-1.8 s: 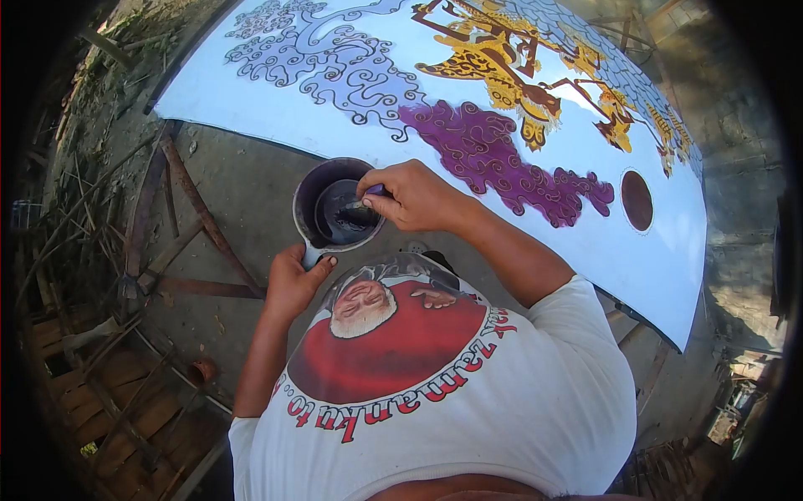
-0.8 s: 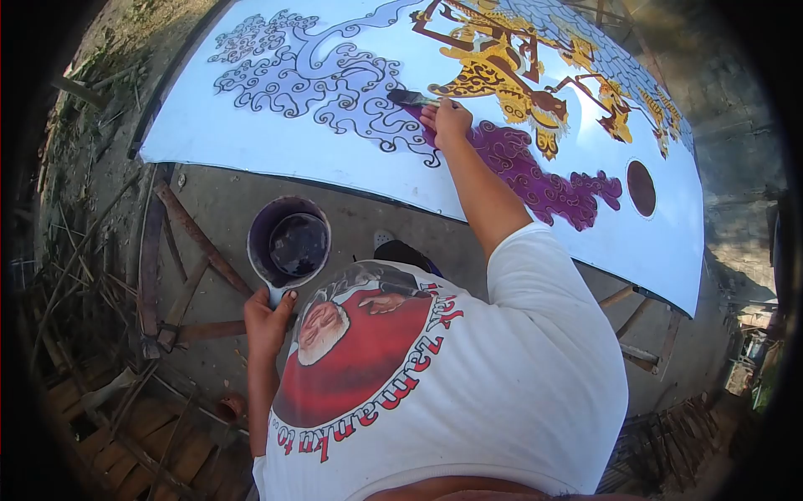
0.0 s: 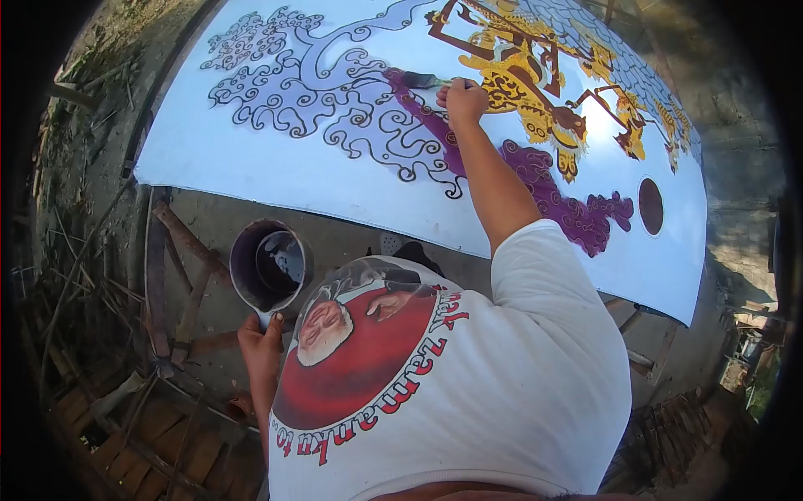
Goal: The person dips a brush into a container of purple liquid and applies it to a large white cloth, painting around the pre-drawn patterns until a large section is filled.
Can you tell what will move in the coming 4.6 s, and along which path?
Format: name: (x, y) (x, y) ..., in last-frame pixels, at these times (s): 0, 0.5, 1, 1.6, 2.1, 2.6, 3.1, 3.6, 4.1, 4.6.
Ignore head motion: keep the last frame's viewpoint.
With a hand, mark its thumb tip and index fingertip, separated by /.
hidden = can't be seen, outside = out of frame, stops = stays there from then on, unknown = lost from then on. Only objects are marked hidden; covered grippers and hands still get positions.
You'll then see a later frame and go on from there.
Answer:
gray plastic dipper of purple dye: (269, 267) (254, 259) (250, 251) (290, 207) (355, 177) (272, 190) (224, 276) (245, 303) (257, 294) (260, 281)
flat paintbrush: (433, 81) (435, 85) (489, 146) (491, 161) (405, 179) (446, 107) (413, 59) (419, 66) (362, 62) (398, 61)
left hand: (277, 309)/(276, 318) (259, 303)/(258, 310) (250, 298)/(250, 306) (274, 259)/(268, 265) (332, 228)/(310, 239) (265, 245)/(260, 254) (237, 316)/(238, 322) (264, 331)/(263, 333) (273, 323)/(272, 327) (276, 321)/(274, 328)
right hand: (455, 76)/(448, 79) (458, 78)/(449, 82) (516, 142)/(506, 144) (530, 155)/(516, 154) (435, 164)/(421, 164) (470, 106)/(462, 106) (433, 54)/(427, 56) (438, 58)/(432, 61) (376, 46)/(372, 51) (417, 45)/(411, 52)

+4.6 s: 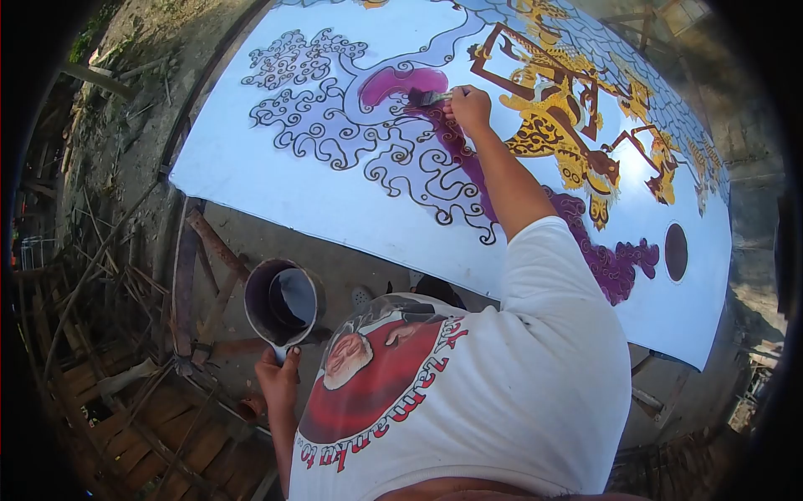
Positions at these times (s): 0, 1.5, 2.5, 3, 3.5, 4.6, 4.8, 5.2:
gray plastic dipper of purple dye: (284, 303) (265, 262) (267, 316) (269, 309) (276, 312) (288, 320) (290, 319) (294, 317)
flat paintbrush: (439, 96) (469, 70) (499, 39) (502, 43) (479, 58) (499, 105) (509, 101) (496, 94)
left hand: (295, 344)/(293, 351) (277, 305)/(276, 311) (285, 342)/(282, 348) (285, 335)/(284, 344) (292, 339)/(291, 347) (303, 346)/(303, 353) stops
right hand: (459, 82)/(452, 88) (489, 67)/(483, 68) (514, 38)/(508, 39) (522, 41)/(514, 44) (502, 48)/(496, 54) (518, 98)/(511, 102) (524, 99)/(517, 100) (514, 93)/(506, 92)

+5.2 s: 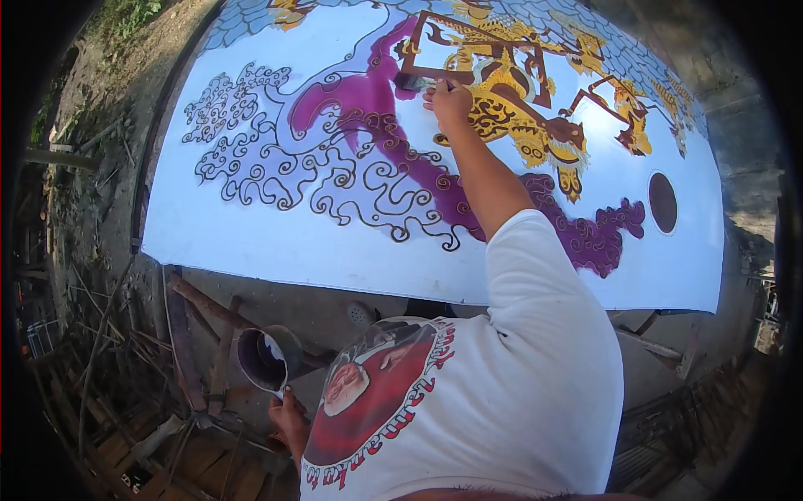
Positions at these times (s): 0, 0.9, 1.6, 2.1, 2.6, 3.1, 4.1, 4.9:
gray plastic dipper of purple dye: (269, 359) (280, 360) (282, 354) (285, 350) (287, 349) (285, 350) (292, 347) (279, 350)
flat paintbrush: (424, 83) (453, 75) (451, 100) (472, 114) (473, 117) (452, 111) (485, 119) (292, 361)
left hand: (286, 384)/(288, 392) (296, 384)/(297, 391) (299, 380)/(299, 386) (300, 376)/(299, 382) (301, 374)/(299, 378) (300, 375)/(298, 378) (304, 375)/(305, 376) (295, 381)/(291, 384)
right hand: (443, 77)/(435, 79) (467, 64)/(464, 67) (470, 80)/(467, 87) (490, 103)/(487, 110) (494, 109)/(484, 118) (477, 102)/(467, 108) (504, 108)/(498, 116) (293, 357)/(288, 350)

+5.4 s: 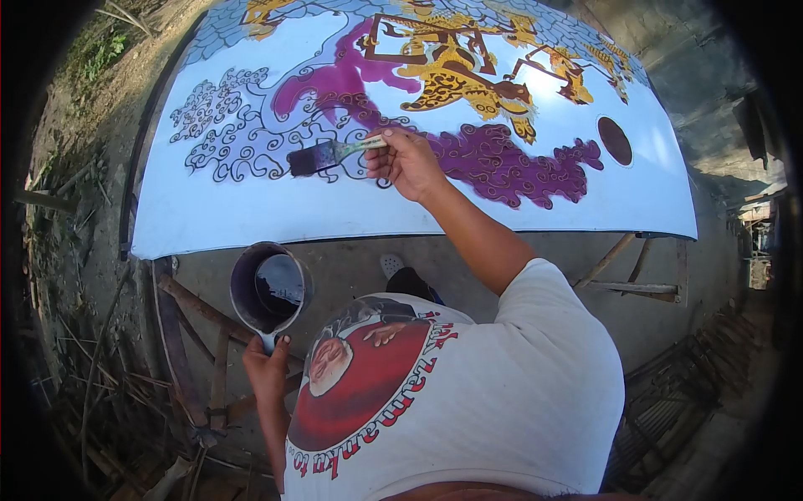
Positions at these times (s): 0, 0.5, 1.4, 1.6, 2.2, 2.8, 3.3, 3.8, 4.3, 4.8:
gray plastic dipper of purple dye: (270, 289) (269, 302) (284, 298) (285, 300) (276, 289) (312, 191) (272, 242) (262, 285) (270, 273) (284, 253)
flat paintbrush: (341, 152) (440, 88) (416, 96) (423, 110) (372, 100) (365, 129) (380, 86) (380, 68) (424, 124) (443, 125)
left hand: (286, 335)/(283, 338) (289, 334)/(286, 341) (302, 329)/(300, 332) (302, 334)/(300, 333) (287, 337)/(285, 342) (313, 242)/(305, 251) (278, 290)/(275, 300) (277, 329)/(277, 338) (281, 318)/(279, 327) (288, 305)/(285, 309)
right hand: (387, 129)/(372, 136) (456, 76)/(451, 84) (428, 80)/(425, 88) (433, 86)/(432, 95) (404, 70)/(392, 81) (414, 102)/(396, 110) (398, 73)/(395, 79) (393, 62)/(390, 66) (442, 106)/(438, 114) (464, 115)/(458, 119)

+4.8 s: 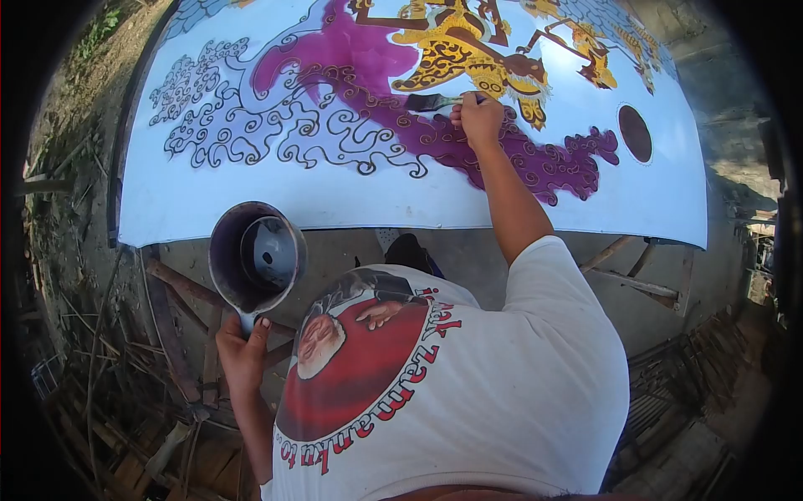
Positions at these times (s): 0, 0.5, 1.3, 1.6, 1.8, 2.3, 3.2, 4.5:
gray plastic dipper of purple dye: (257, 259) (274, 239) (285, 214) (316, 184) (337, 174) (305, 192) (240, 264) (272, 221)
flat paintbrush: (443, 101) (417, 71) (403, 34) (338, 178) (380, 157) (450, 112) (498, 106) (386, 94)
left hand: (263, 315)/(261, 318) (277, 300)/(272, 303) (284, 272)/(275, 276) (307, 245)/(294, 250) (326, 234)/(310, 240) (299, 249)/(291, 254) (246, 314)/(247, 317) (274, 280)/(267, 288)
right hand: (468, 93)/(461, 96) (441, 61)/(432, 61) (444, 16)/(430, 17) (348, 159)/(344, 154) (418, 131)/(403, 135) (479, 105)/(472, 109) (521, 99)/(513, 104) (422, 71)/(413, 77)

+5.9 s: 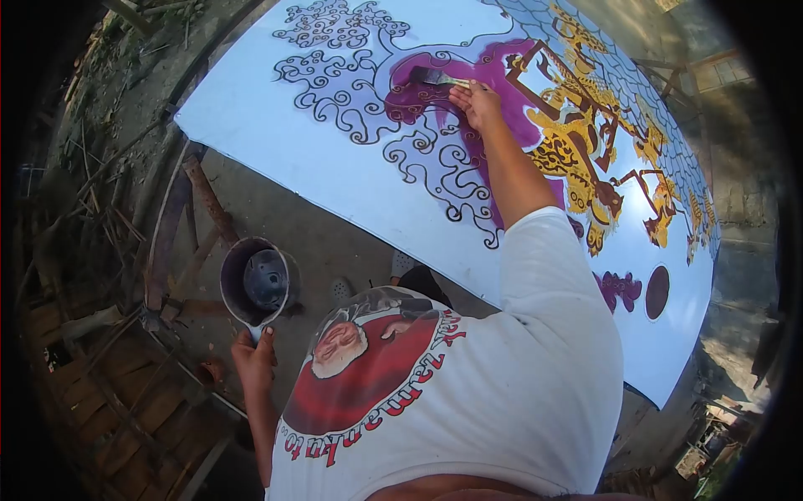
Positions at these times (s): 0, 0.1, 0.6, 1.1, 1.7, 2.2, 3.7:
gray plastic dipper of purple dye: (258, 283) (260, 285) (273, 282) (293, 267) (361, 223) (327, 226) (293, 272)
flat paintbrush: (443, 79) (412, 87) (395, 128) (438, 136) (397, 221) (467, 140) (461, 155)
left hand: (268, 326)/(267, 335) (270, 325)/(269, 334) (282, 323)/(279, 332) (292, 314)/(287, 320) (337, 276)/(327, 270) (315, 280)/(306, 282) (294, 315)/(289, 322)
right hand: (474, 78)/(468, 79) (441, 76)/(434, 79) (421, 101)/(417, 108) (460, 114)/(455, 122) (413, 206)/(404, 205) (502, 139)/(494, 140) (486, 148)/(480, 152)

